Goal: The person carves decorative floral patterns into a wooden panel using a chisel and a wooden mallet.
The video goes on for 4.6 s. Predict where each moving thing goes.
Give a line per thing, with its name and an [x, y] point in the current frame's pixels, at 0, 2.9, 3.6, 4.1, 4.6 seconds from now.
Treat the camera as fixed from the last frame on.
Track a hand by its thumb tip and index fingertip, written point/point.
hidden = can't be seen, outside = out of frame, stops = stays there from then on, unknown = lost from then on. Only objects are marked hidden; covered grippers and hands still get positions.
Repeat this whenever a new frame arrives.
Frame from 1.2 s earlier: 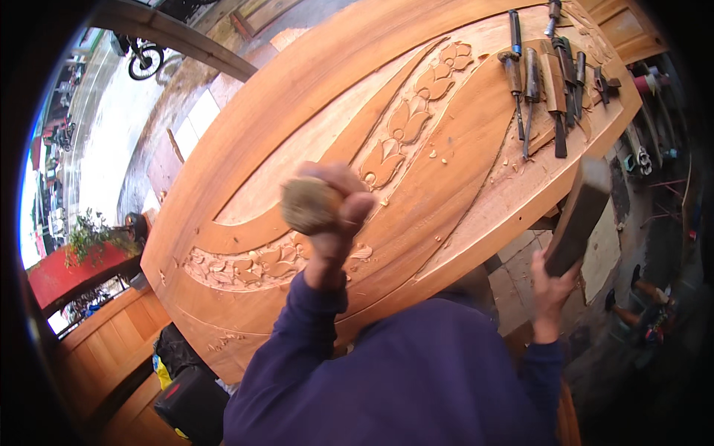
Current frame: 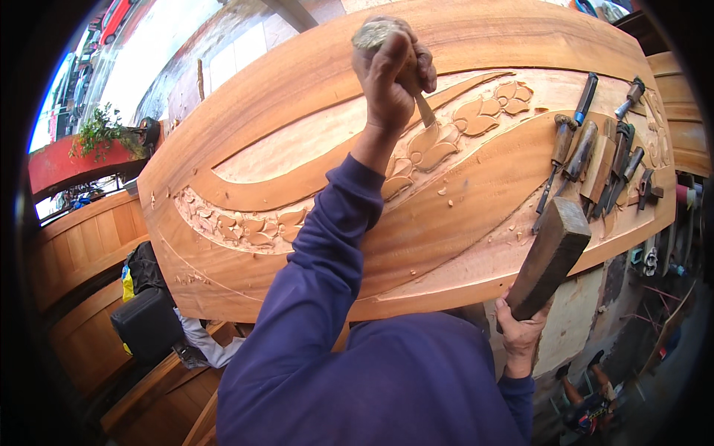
dark wooden block mallet: [549, 259] [448, 41] hidden [459, 19] [548, 242]
wide chisel with pale wooden handle: [402, 69] [422, 73] [429, 71] [425, 77] [280, 195]
left hand: [387, 34]/[411, 35] [460, 80]/[444, 88] [473, 67]/[455, 71] [466, 83]/[446, 86] [265, 207]/[277, 159]
right hand: [499, 305]/[530, 277] [569, 81]/outside [637, 233]/[691, 211] [545, 130]/[521, 19] [498, 280]/[528, 250]

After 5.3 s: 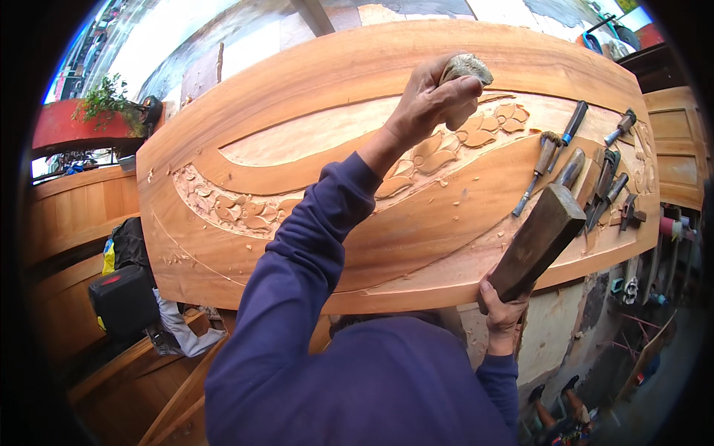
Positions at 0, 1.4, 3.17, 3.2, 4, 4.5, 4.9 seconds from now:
dark wooden block mallet: [535, 245] [507, 103] [534, 238] [535, 241] [537, 235] [570, 242] [477, 175]
wide chisel with pale wooden handle: [457, 87] [439, 102] [355, 157] [362, 153] [407, 123] [414, 135] [412, 139]
left hand: [474, 83]/[477, 88] [476, 118]/[462, 107] [361, 170]/[376, 142] [364, 158]/[378, 131] [410, 81]/[417, 92] [440, 121]/[429, 109] [460, 141]/[447, 121]
right hand: [485, 285]/[513, 260] [558, 185]/[563, 114] [490, 274]/[532, 249] [487, 275]/[530, 251] [488, 275]/[529, 248] [524, 282]/[557, 262] [566, 228]/[576, 204]

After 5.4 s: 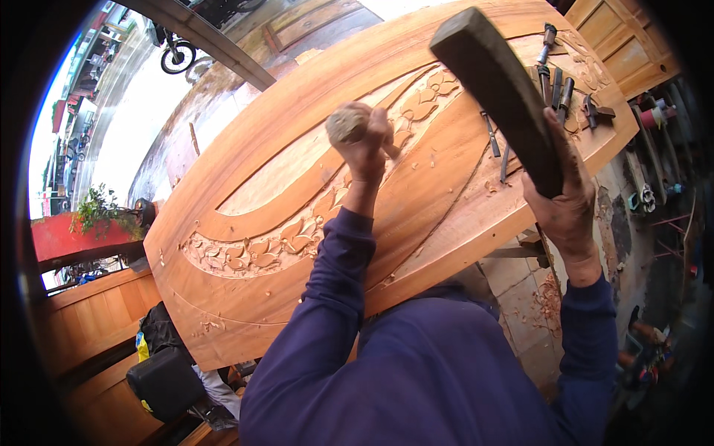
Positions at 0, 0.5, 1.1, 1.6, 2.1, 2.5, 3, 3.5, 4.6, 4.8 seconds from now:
dark wooden block mallet: [504, 100] [617, 41] [469, 77] [587, 136] [585, 138] [586, 139] [581, 186] [580, 195] [415, 93] [483, 85]
wide chisel with pale wooden handle: [361, 132] [370, 114] [372, 125] [500, 66] [492, 92] stops
narrow gouge with frayed wooden handle: [491, 134] [491, 134] [491, 134] [491, 134] [483, 71] [415, 70] [346, 126] [334, 134] [321, 126] [317, 128]
left hand: [372, 112]/[364, 115] [394, 96]/[387, 100] [394, 117]/[383, 120] [504, 69]/[486, 54] [482, 96]/[464, 70] [423, 77]/[419, 79] [416, 73]/[398, 91] [411, 72]/[393, 88] [396, 95]/[391, 100] [378, 85]/[372, 98]
right hand: [535, 173]/[547, 112] [566, 57]/[577, 23] [532, 121]/[521, 70] [564, 167]/[569, 159] [566, 170]/[569, 150] [567, 173]/[570, 157] [551, 225]/[561, 199] [544, 238]/[555, 211] [483, 138]/[447, 80] [504, 151]/[510, 84]

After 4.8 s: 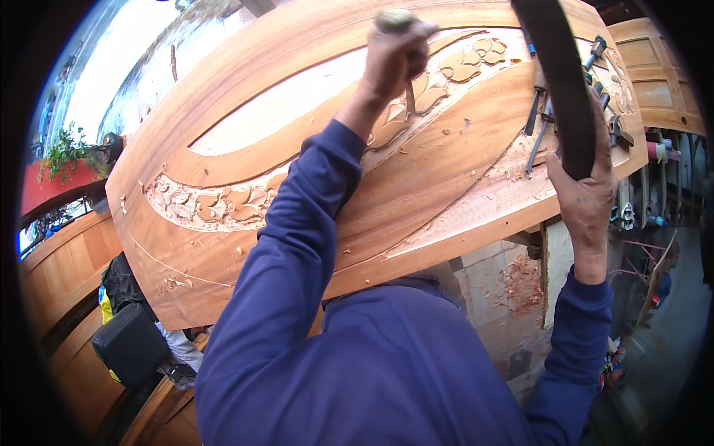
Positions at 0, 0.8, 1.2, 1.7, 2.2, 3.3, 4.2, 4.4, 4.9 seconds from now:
dark wooden block mallet: [560, 78] [458, 46] [561, 92] [434, 56] [513, 148] [505, 151] [363, 33] [393, 51] outside
narrow gouge with frayed wooden handle: [402, 58] [450, 70] [450, 63] [397, 73] [355, 85] [440, 7] [424, 47] [452, 63] [413, 45]
left hand: [431, 29]/[418, 41] [455, 67]/[442, 67] [443, 45]/[423, 55] [461, 63]/[450, 60] [335, 96]/[330, 64] [413, 6]/[404, 12] [396, 46]/[396, 44] [399, 37]/[389, 30] [382, 29]/[376, 49]
right hand: [555, 150]/[592, 93] [540, 135]/[533, 63] [565, 154]/[606, 103] [549, 113]/[551, 50] [501, 207]/[527, 165] [501, 216]/[519, 163] [512, 58]/[498, 7] [519, 71]/[503, 28] unknown

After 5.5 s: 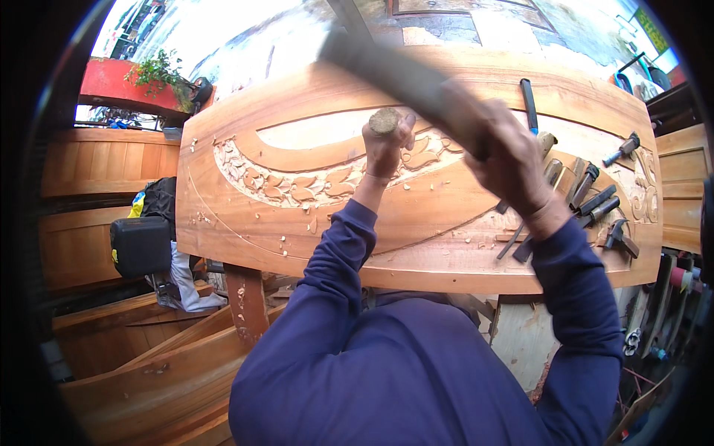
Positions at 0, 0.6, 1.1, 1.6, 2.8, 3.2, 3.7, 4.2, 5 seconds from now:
dark wooden block mallet: [404, 87] [534, 222] [455, 255] [457, 249] [436, 286] [436, 286] [436, 286] [436, 286] [582, 254]
narrow gouge with frayed wooden handle: [388, 128] [408, 305] [344, 258] [342, 259] [418, 169] [527, 188] [556, 184] [492, 215] [462, 151]
black chisel with blue band: [529, 107] [529, 107] [529, 107] [529, 107] [623, 212] [598, 193] [606, 163] [612, 181] [612, 181]
bunch of assorted chisels: [578, 195] [578, 195] [578, 195] [578, 195] [578, 195] [560, 203] [583, 190] [586, 180] [586, 180]
left hand: [411, 119]/[403, 129] [442, 304]/[424, 299] [356, 262]/[343, 221] [355, 261]/[346, 220] [434, 181]/[432, 151] [536, 201]/[532, 147] [568, 195]/[556, 145] [534, 236]/[531, 199] [496, 153]/[480, 142]
right hand: [474, 133]/[446, 97] [486, 271]/[527, 239] [453, 301]/[464, 267] [463, 273]/[480, 244] [609, 199]/[632, 204] [575, 195]/[610, 187] [602, 170]/[617, 159] [554, 234]/[566, 218] [536, 295]/[559, 261]

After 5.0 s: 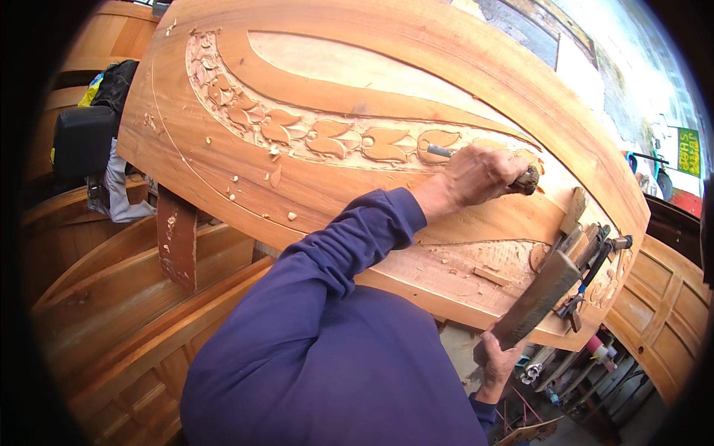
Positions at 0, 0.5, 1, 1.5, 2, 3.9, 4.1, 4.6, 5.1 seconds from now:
dark wooden block mallet: [533, 303] [549, 273] [537, 211] [570, 209] [559, 207] [551, 194] [566, 218] [515, 242] [512, 226]
narrow gouge with frayed wooden handle: [489, 167] [483, 162] [485, 161] [485, 155] [486, 155] [480, 150] [449, 186] [358, 175] [350, 166]
left hand: [521, 191]/[513, 171] [508, 167]/[508, 163] [524, 178]/[513, 164] [524, 170]/[511, 158] [524, 168]/[509, 158] [515, 159]/[496, 154] [491, 181]/[464, 185] [387, 178]/[402, 151] [342, 160]/[331, 134]
right hand: [485, 334]/[517, 311] [506, 299]/[536, 277] [505, 247]/[548, 220] [517, 232]/[562, 204] [513, 237]/[561, 213] [515, 231]/[560, 202] [512, 252]/[557, 232] [473, 278]/[518, 261] [472, 273]/[526, 259]

